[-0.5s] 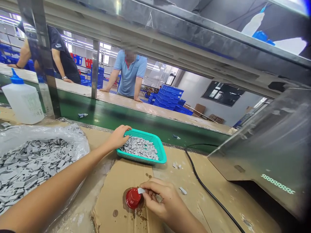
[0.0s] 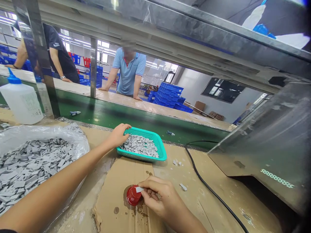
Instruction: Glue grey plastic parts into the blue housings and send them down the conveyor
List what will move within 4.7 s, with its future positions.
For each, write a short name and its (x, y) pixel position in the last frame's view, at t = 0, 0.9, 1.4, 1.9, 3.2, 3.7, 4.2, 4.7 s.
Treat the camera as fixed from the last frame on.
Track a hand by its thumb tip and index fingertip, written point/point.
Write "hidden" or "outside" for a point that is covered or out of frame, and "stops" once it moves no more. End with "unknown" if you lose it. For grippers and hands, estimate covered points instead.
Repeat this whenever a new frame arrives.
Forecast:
small grey plastic part: (139, 189) (139, 190) (160, 180) (165, 179) (154, 192) hidden hidden hidden
blue housing with grey tip: (171, 133) (171, 133) (171, 133) (170, 127) (148, 194) (146, 182) hidden (137, 112)
left hand: (127, 134)/(132, 128) (127, 133)/(131, 126) (145, 127)/(151, 115) (163, 124)/(162, 121) (151, 201)/(144, 198) (153, 192)/(138, 180) (122, 132)/(126, 136) (122, 118)/(119, 125)
right hand: (144, 190)/(136, 190) (146, 192)/(137, 191) (165, 184)/(157, 181) (170, 184)/(163, 180) (156, 194)/(152, 190) unknown

